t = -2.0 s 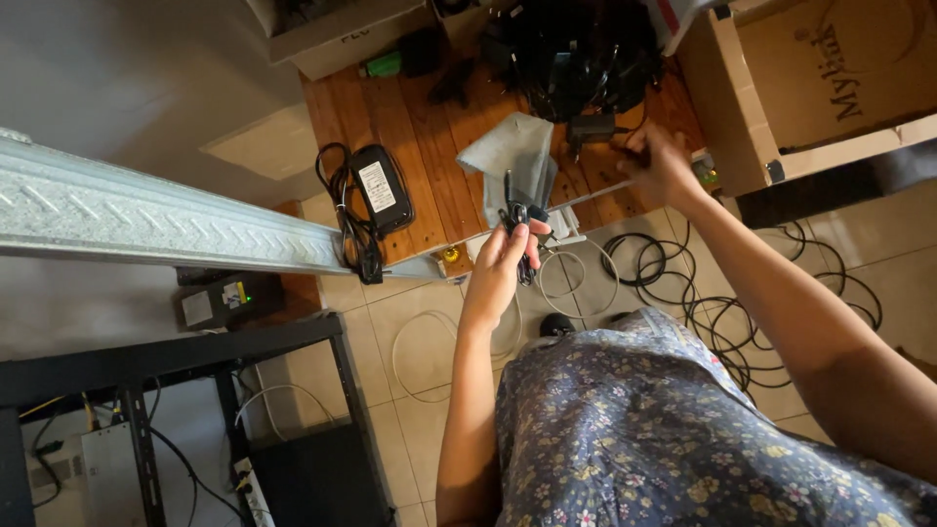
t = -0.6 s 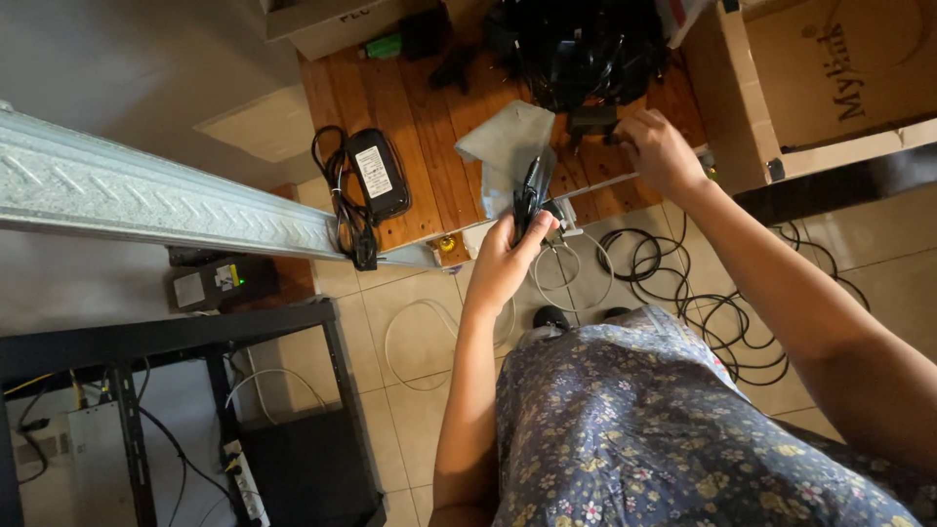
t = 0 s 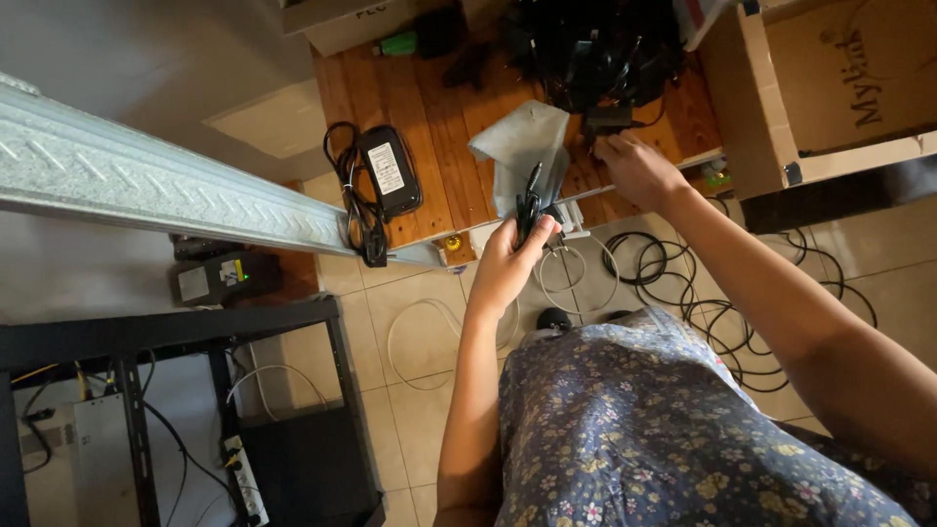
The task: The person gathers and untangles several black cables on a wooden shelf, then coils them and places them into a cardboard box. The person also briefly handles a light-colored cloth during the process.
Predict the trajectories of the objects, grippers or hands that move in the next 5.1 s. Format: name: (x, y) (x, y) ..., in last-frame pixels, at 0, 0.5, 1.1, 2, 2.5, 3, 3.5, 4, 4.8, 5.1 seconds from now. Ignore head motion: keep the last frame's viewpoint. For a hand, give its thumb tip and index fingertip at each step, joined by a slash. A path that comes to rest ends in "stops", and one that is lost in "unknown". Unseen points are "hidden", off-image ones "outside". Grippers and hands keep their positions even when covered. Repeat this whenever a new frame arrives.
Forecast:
black power adapter with thin cable: (530, 217) (522, 220) (524, 220) (489, 179) (604, 179) (664, 227) (639, 272) (633, 234) (650, 229) (610, 244)
left hand: (550, 220)/(555, 231) (540, 224)/(547, 235) (542, 221)/(548, 234) (493, 170)/(512, 171) (599, 200)/(631, 213) (674, 249)/(693, 236) (630, 230)/(640, 235) (579, 213)/(587, 197) (666, 227)/(655, 222) (516, 229)/(523, 224)
right hand: (615, 171)/(597, 148) (619, 162)/(592, 131) (631, 133)/(628, 107) (733, 162)/(717, 182) (745, 249)/(712, 248) (698, 271)/(670, 281) (721, 232)/(697, 237) (769, 266)/(741, 255) (746, 262)/(726, 282) (810, 238)/(772, 249)

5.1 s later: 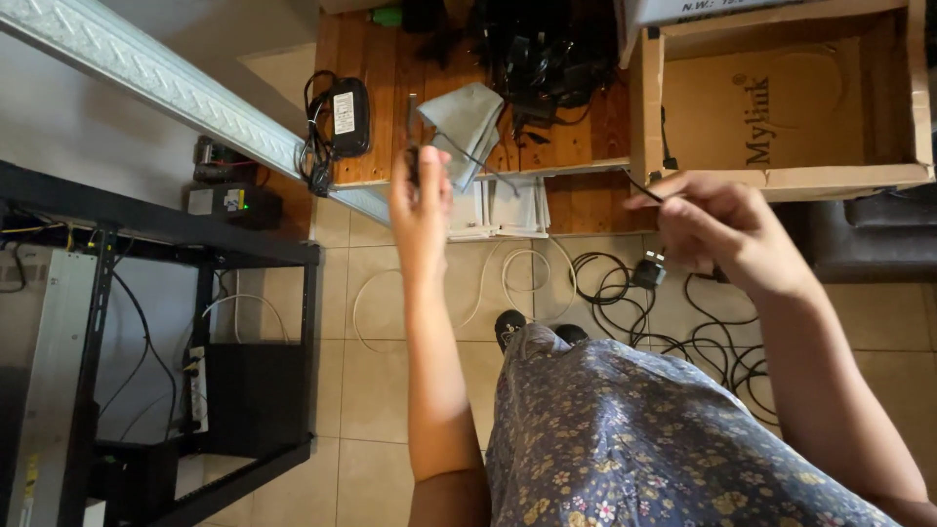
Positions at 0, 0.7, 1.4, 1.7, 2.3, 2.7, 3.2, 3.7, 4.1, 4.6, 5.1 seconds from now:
black power adapter with thin cable: (505, 181) (525, 187) (528, 196) (529, 202) (531, 213) (529, 206) (498, 173) (424, 189) (428, 233) (454, 248) (526, 249)
left hand: (430, 152)/(447, 158) (485, 137)/(509, 152) (447, 146)/(481, 139) (386, 146)/(416, 132) (414, 167)/(435, 148) (423, 158)/(454, 152) (421, 189)/(425, 203) (355, 177)/(381, 163) (305, 183)/(323, 175) (405, 203)/(428, 208) (529, 260)/(529, 249)
right hand: (671, 206)/(642, 213) (604, 265)/(577, 221) (653, 182)/(622, 209) (670, 184)/(652, 198) (698, 171)/(697, 189) (713, 142)/(709, 177) (681, 124)/(678, 159) (565, 186)/(560, 205) (542, 243)/(534, 258) (581, 247)/(574, 262) (717, 226)/(707, 246)

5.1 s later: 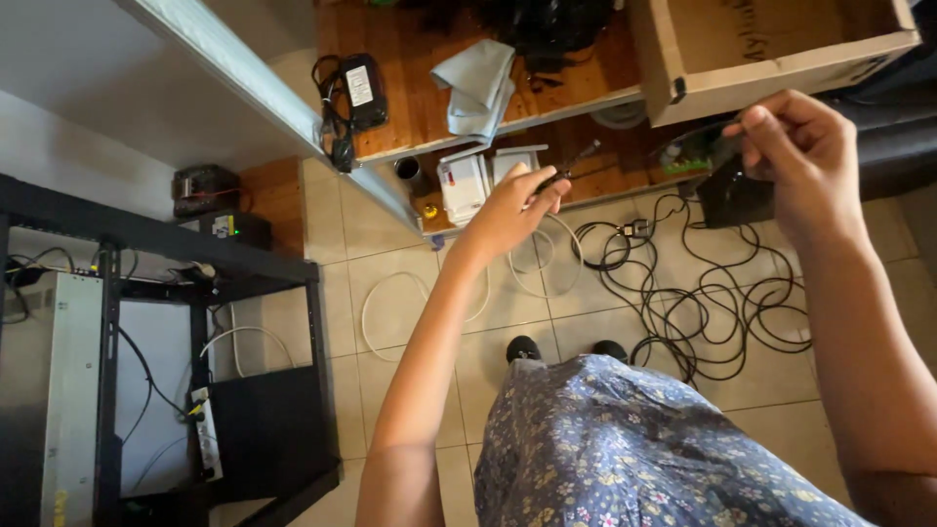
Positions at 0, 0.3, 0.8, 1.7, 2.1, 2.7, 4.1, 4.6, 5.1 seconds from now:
black power adapter with thin cable: (562, 176) (586, 166) (589, 163) (568, 162) (584, 168) (509, 155) (548, 143) (583, 134) (611, 87)
left hand: (566, 186)/(559, 185) (590, 169)/(582, 202) (624, 158)/(613, 161) (577, 159)/(593, 157) (577, 162)/(604, 177) (511, 155)/(529, 188) (538, 152)/(563, 167) (572, 140)/(592, 169) (582, 152)/(599, 134)
right hand: (747, 111)/(738, 135) (795, 108)/(786, 127) (684, 179)/(675, 188) (617, 186)/(617, 184) (586, 172)/(599, 162) (567, 173)/(573, 167) (546, 154)/(563, 130) (586, 123)/(572, 121) (635, 56)/(624, 54)

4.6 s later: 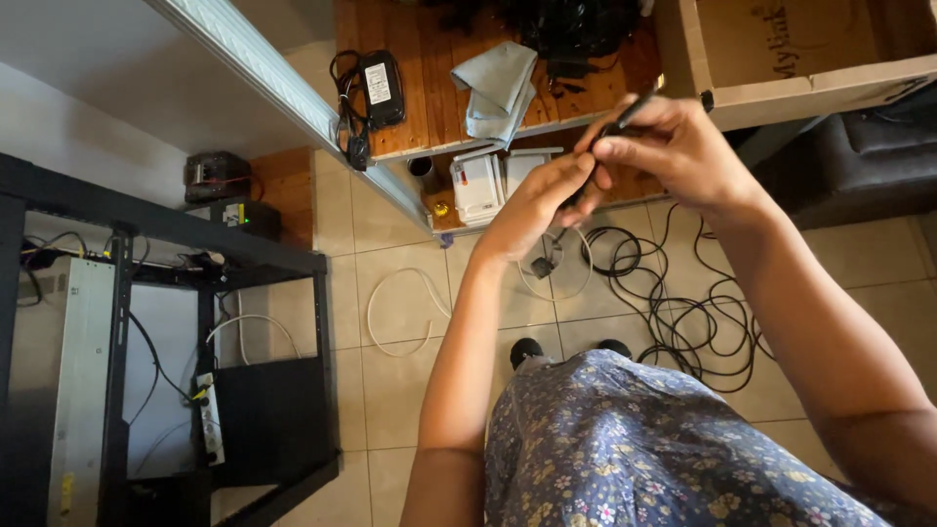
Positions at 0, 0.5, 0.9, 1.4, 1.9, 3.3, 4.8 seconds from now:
black power adapter with thin cable: (597, 155) (627, 109) (630, 107) (613, 109) (559, 133) (496, 149) (418, 170)
left hand: (586, 161)/(605, 190) (596, 173)/(612, 154) (604, 178)/(600, 165) (573, 138)/(559, 121) (519, 121)/(552, 106) (477, 187)/(495, 117) (396, 113)/(423, 125)
right hand: (601, 146)/(587, 143) (654, 81)/(642, 77) (664, 76)/(647, 73) (665, 82)/(646, 79) (603, 140)/(590, 126) (528, 164)/(519, 161) (522, 225)/(517, 214)

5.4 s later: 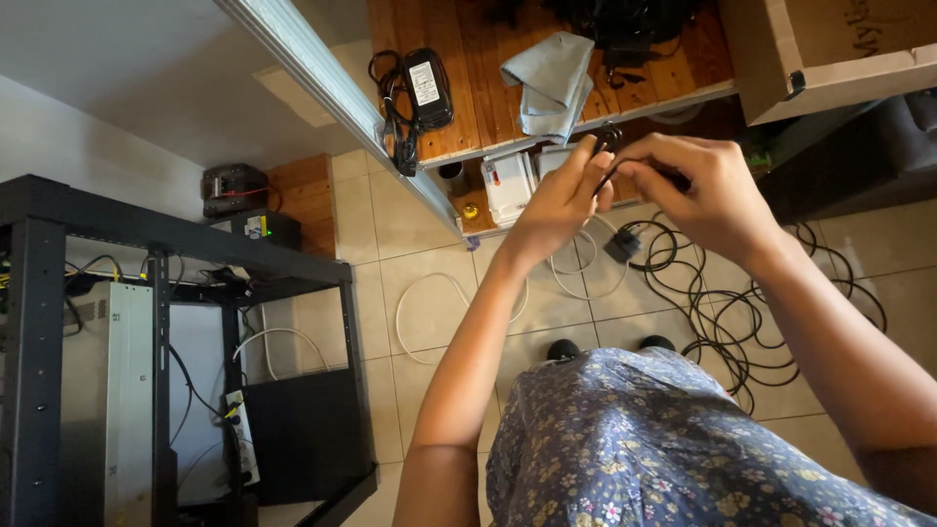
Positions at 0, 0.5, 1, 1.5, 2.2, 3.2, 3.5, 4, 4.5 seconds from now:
black power adapter with thin cable: (606, 155) (612, 151) (586, 102) (591, 89) (676, 61) (773, 107) (781, 93) (789, 84) (792, 97)
left hand: (604, 164)/(595, 141) (604, 156)/(621, 176) (572, 106)/(585, 142) (576, 76)/(606, 95) (672, 63)/(698, 91) (772, 95)/(783, 98) (769, 101)/(763, 146) (775, 105)/(790, 110) (785, 110)/(792, 134)
right hand: (627, 167)/(622, 159) (634, 154)/(640, 125) (651, 144)/(653, 131) (654, 148)/(659, 145) (687, 176)/(696, 161) (801, 56)/(792, 55) (808, 56)/(789, 58) (780, 72)/(776, 77) (805, 49)/(784, 70)

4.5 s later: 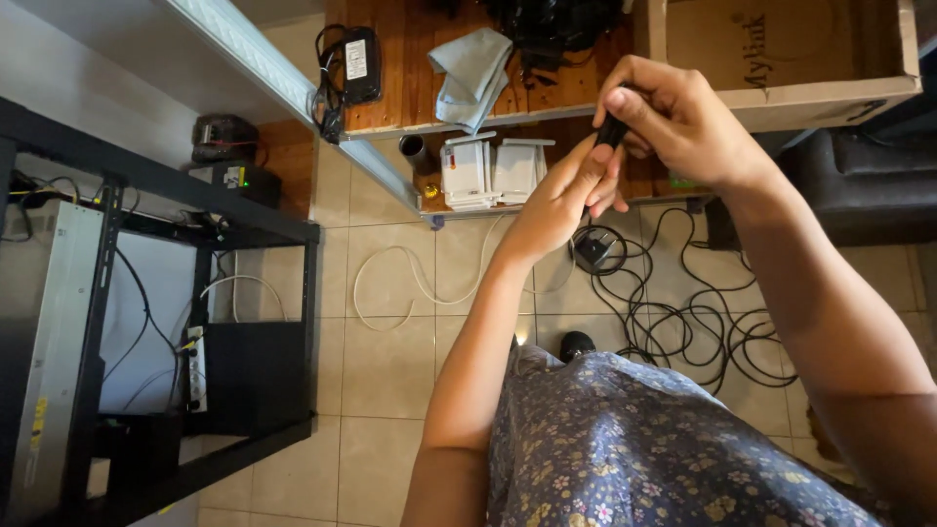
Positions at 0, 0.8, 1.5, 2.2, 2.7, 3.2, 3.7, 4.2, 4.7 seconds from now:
black power adapter with thin cable: (609, 141) (477, 142) (582, 196) (577, 190) (561, 172) (506, 137) (505, 174) (477, 194) (511, 154)
left hand: (601, 152)/(620, 175) (454, 125)/(478, 131) (574, 179)/(581, 187) (562, 203)/(587, 222) (532, 186)/(579, 191) (482, 146)/(511, 175) (493, 197)/(505, 157) (466, 205)/(471, 192) (500, 165)/(512, 189)
right hand: (610, 97)/(604, 114) (571, 243)/(561, 222) (611, 194)/(608, 188) (602, 173)/(615, 161) (596, 168)/(590, 156) (541, 161)/(539, 122) (483, 180)/(486, 154) (463, 211)/(463, 192) (514, 140)/(509, 136)

